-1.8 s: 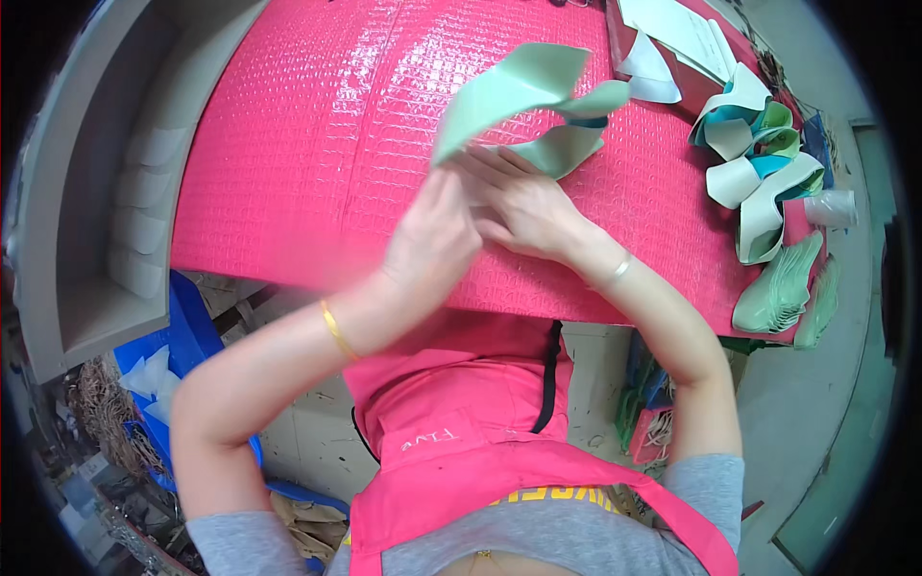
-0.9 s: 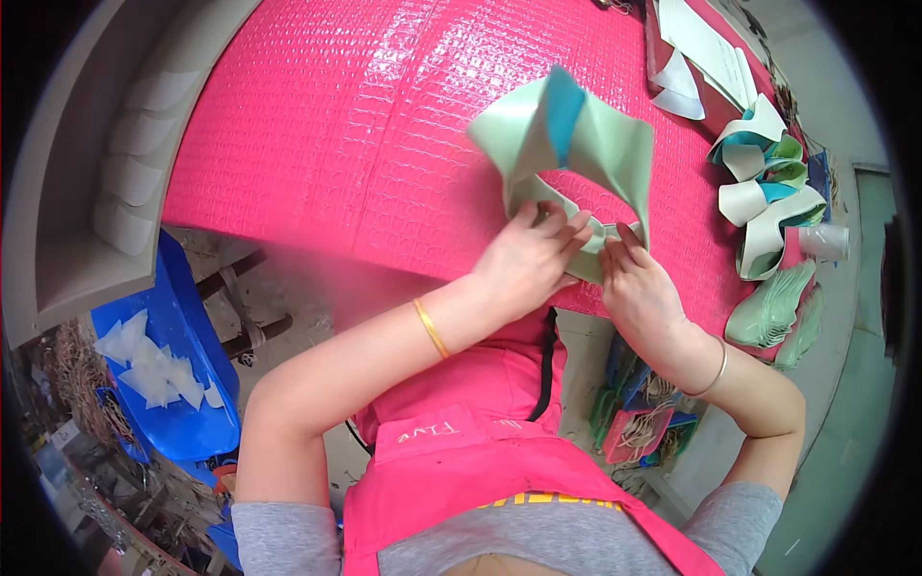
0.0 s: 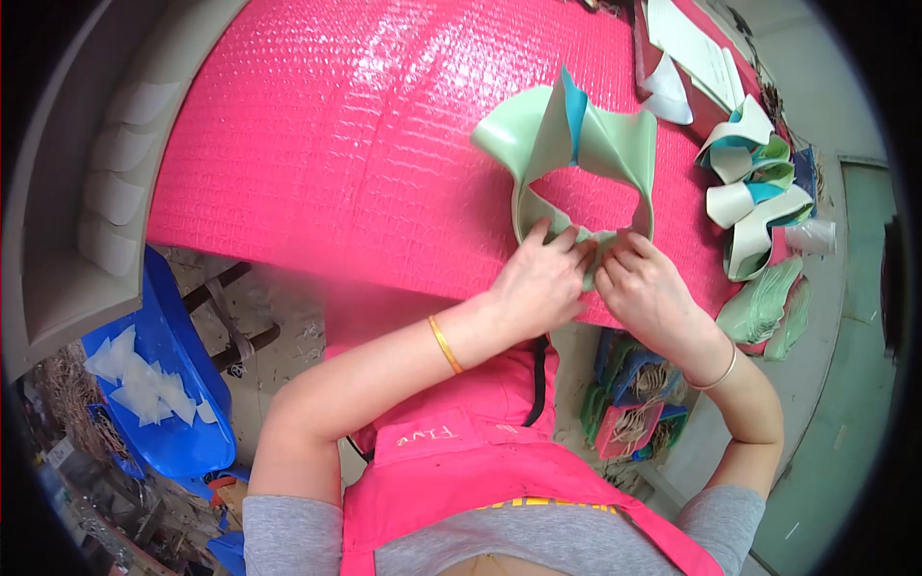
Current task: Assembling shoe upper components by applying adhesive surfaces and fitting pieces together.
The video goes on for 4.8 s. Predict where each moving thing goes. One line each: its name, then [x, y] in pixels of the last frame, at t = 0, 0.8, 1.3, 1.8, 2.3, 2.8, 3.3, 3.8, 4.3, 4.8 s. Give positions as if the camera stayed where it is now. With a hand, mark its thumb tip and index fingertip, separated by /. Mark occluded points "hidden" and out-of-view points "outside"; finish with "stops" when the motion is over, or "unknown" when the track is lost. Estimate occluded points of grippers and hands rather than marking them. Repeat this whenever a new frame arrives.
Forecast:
mint green shoe upper: [576, 166] [441, 158] [470, 153] [510, 165] [493, 201] [506, 224] [509, 252] [502, 248] [508, 244] [518, 240]
left hand: [575, 293]/[594, 252] [396, 156]/[369, 104] [435, 67]/[412, 83] [496, 223]/[493, 213] [435, 177]/[431, 166] [471, 308]/[481, 315] [487, 285]/[482, 234] [480, 255]/[479, 211] [478, 227]/[489, 182] [497, 215]/[512, 178]
right hand: [621, 286]/[619, 269] [482, 150]/[474, 133] [531, 184]/[523, 176] [560, 145]/[545, 134] [543, 154]/[533, 157] [546, 138]/[542, 129] [473, 184]/[473, 165] [473, 175]/[461, 157] [500, 166]/[501, 140] [517, 162]/[527, 144]

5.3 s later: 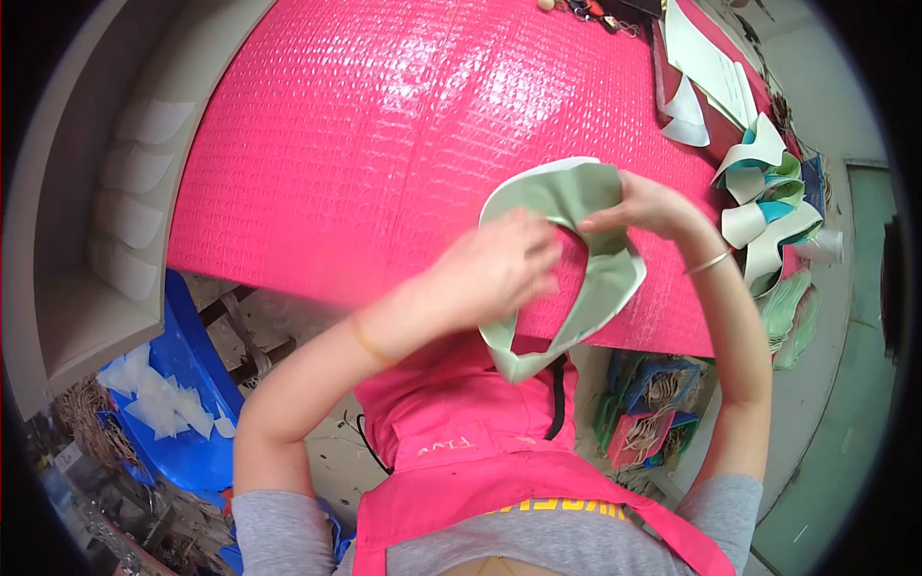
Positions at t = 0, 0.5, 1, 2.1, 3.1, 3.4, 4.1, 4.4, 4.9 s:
mint green shoe upper: [562, 259] [584, 262] [580, 260] [607, 283] [554, 240] [562, 256] [567, 254] stops
left hand: [543, 290]/[548, 264] [541, 276]/[552, 236] [559, 256]/[572, 222] [643, 174]/[651, 154] [574, 266]/[575, 240] [533, 275]/[542, 231] [557, 247]/[562, 217] [551, 244]/[562, 210] [563, 251]/[577, 214]
right hand: [580, 222]/[565, 192] [569, 218]/[564, 195] [578, 193]/[574, 173] [636, 244]/[632, 239] [575, 228]/[585, 213] [570, 200]/[577, 190] [569, 189]/[586, 177] [584, 202]/[593, 183] [597, 211]/[602, 186]

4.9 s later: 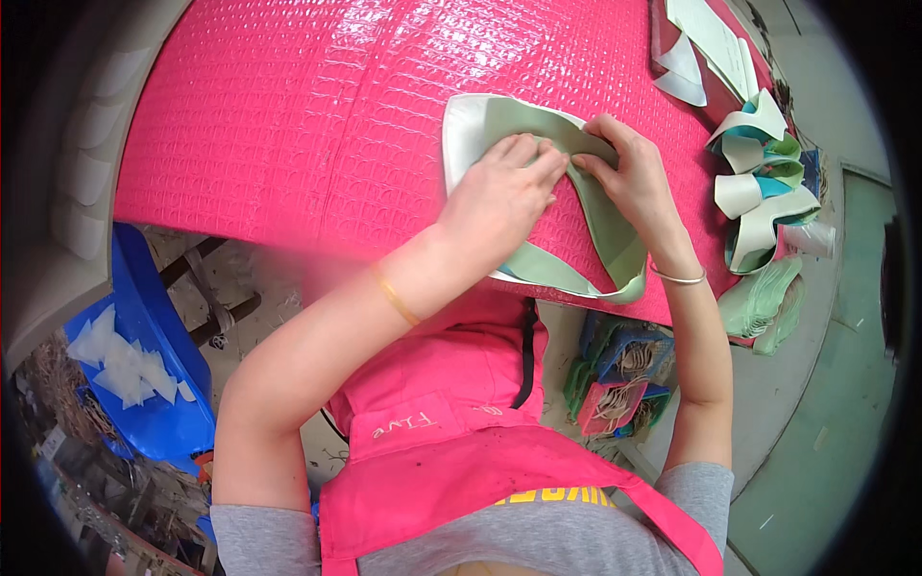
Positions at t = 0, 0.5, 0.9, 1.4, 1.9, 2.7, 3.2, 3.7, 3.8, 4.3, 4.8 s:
mint green shoe upper: [547, 197] [549, 198] [535, 201] [535, 201] [529, 201] [490, 173] [478, 169] [479, 171] [479, 168] [481, 172] [472, 164]
left hand: [540, 198]/[559, 159] [558, 207]/[577, 167] [545, 196]/[568, 166] [542, 204]/[574, 170] [509, 187]/[531, 139] [394, 212]/[421, 172] [447, 252]/[452, 221] [472, 247]/[471, 200] [466, 247]/[468, 181] [443, 245]/[462, 226] [401, 256]/[425, 229]
right hand: [582, 159]/[590, 133] [613, 184]/[628, 141] [598, 239]/[589, 180] [597, 267]/[572, 228] [560, 249]/[554, 183] [581, 219]/[553, 170] [486, 253]/[483, 228] [518, 222]/[512, 207] [521, 181]/[517, 173] [541, 235]/[507, 208] [462, 268]/[430, 186]

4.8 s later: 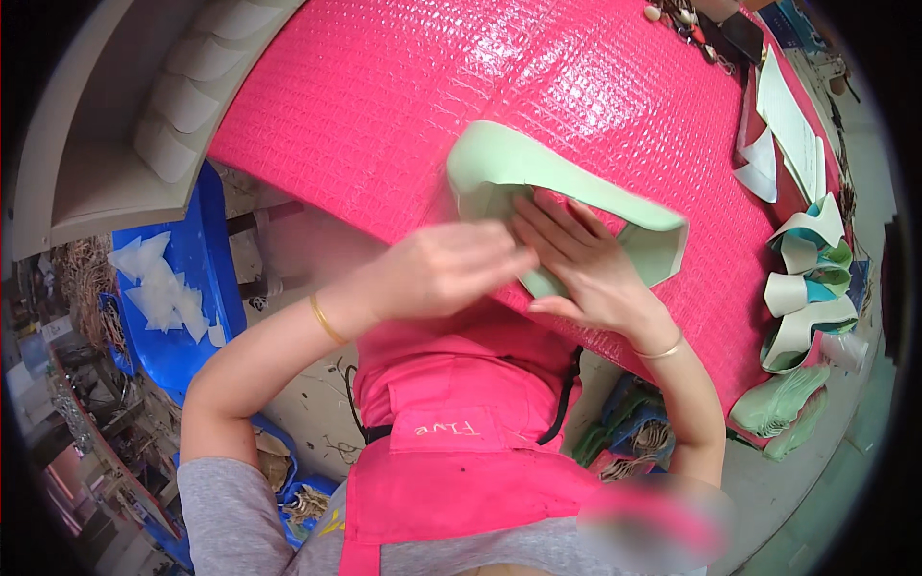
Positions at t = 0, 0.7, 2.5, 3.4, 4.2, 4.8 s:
mint green shoe upper: [562, 213] [558, 231] [576, 198] [580, 175] [599, 192] [635, 189]
left hand: [478, 277]/[507, 260] [438, 254]/[445, 250] [574, 139]/[558, 120] [537, 97]/[550, 103] [603, 78]/[607, 92] [661, 234]/[635, 253]
right hand: [528, 303]/[520, 222] [488, 338]/[497, 251] [602, 230]/[604, 170] [563, 227]/[581, 227] [547, 353]/[559, 325] [726, 170]/[697, 154]

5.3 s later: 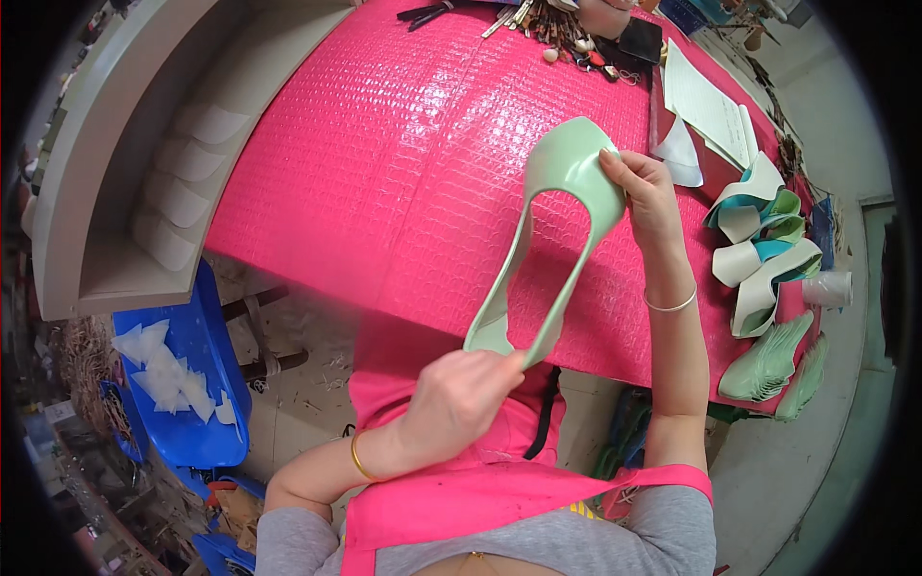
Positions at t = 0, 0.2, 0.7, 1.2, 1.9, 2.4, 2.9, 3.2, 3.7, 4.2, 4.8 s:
mint green shoe upper: [552, 238] [581, 253] [529, 228] [461, 175] [504, 281] [507, 265] [509, 266] [505, 273] [542, 279] [866, 359] [808, 382]
left hand: [515, 383]/[516, 357] [510, 306]/[493, 224] [492, 185]/[507, 184] [488, 57]/[467, 77] [454, 329]/[478, 318] [502, 337]/[522, 324] [515, 343]/[538, 325] [481, 363]/[497, 352] [500, 216]/[522, 191] [736, 425]/[750, 401] [672, 573]/[668, 562]
right hand: [604, 154]/[590, 166] [624, 175]/[596, 182] [525, 235]/[546, 242] [551, 298]/[551, 271] [540, 352]/[526, 315] [576, 278]/[563, 251] [570, 326]/[564, 289] [584, 309]/[579, 274] [552, 377]/[554, 330] [826, 352]/[829, 356] [779, 238]/[777, 229]

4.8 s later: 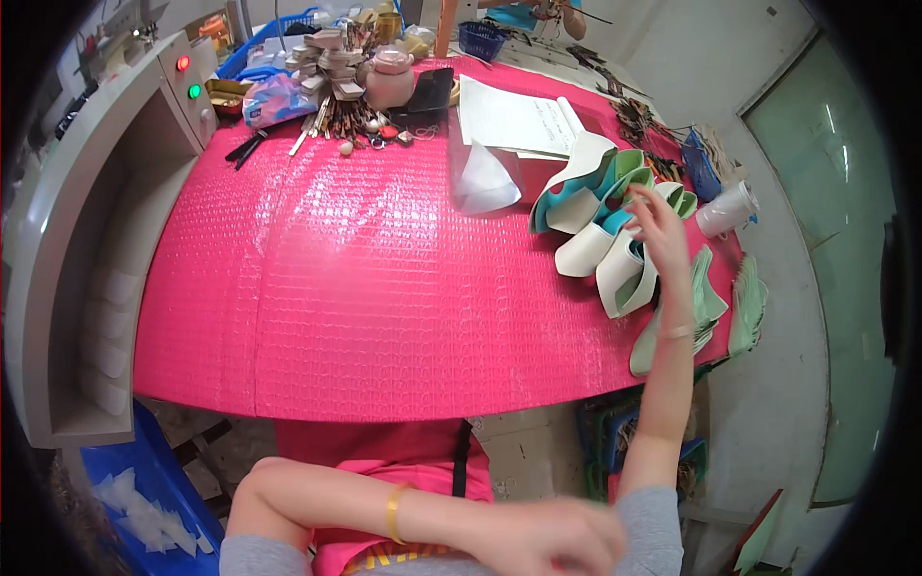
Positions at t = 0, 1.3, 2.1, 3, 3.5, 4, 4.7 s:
cream shoe upper with teal and green lining: hidden [363, 347] [308, 332] [308, 332] [308, 332] [436, 406] [372, 438]
stack of white toe stiffeners: [486, 180] [486, 180] [477, 166] [506, 193] [487, 198] [457, 206] [457, 206]
translucent backing film: hidden hidden [457, 178] [303, 203] hidden hidden hidden
white adhesive toe stiffener: hidden hidden hidden [499, 188] [437, 216] [647, 334] [359, 388]
left hand: outside/[599, 575] [397, 471]/[404, 465] [411, 203]/[386, 138] [296, 165]/[299, 167] [276, 267]/[267, 271] [418, 367]/[412, 318] [324, 370]/[340, 384]
right hand: [630, 199]/[631, 193] [378, 304]/[368, 314] [475, 167]/[471, 161] [506, 151]/[520, 138] [471, 223]/[466, 212] [659, 345]/[626, 285] [382, 376]/[379, 369]

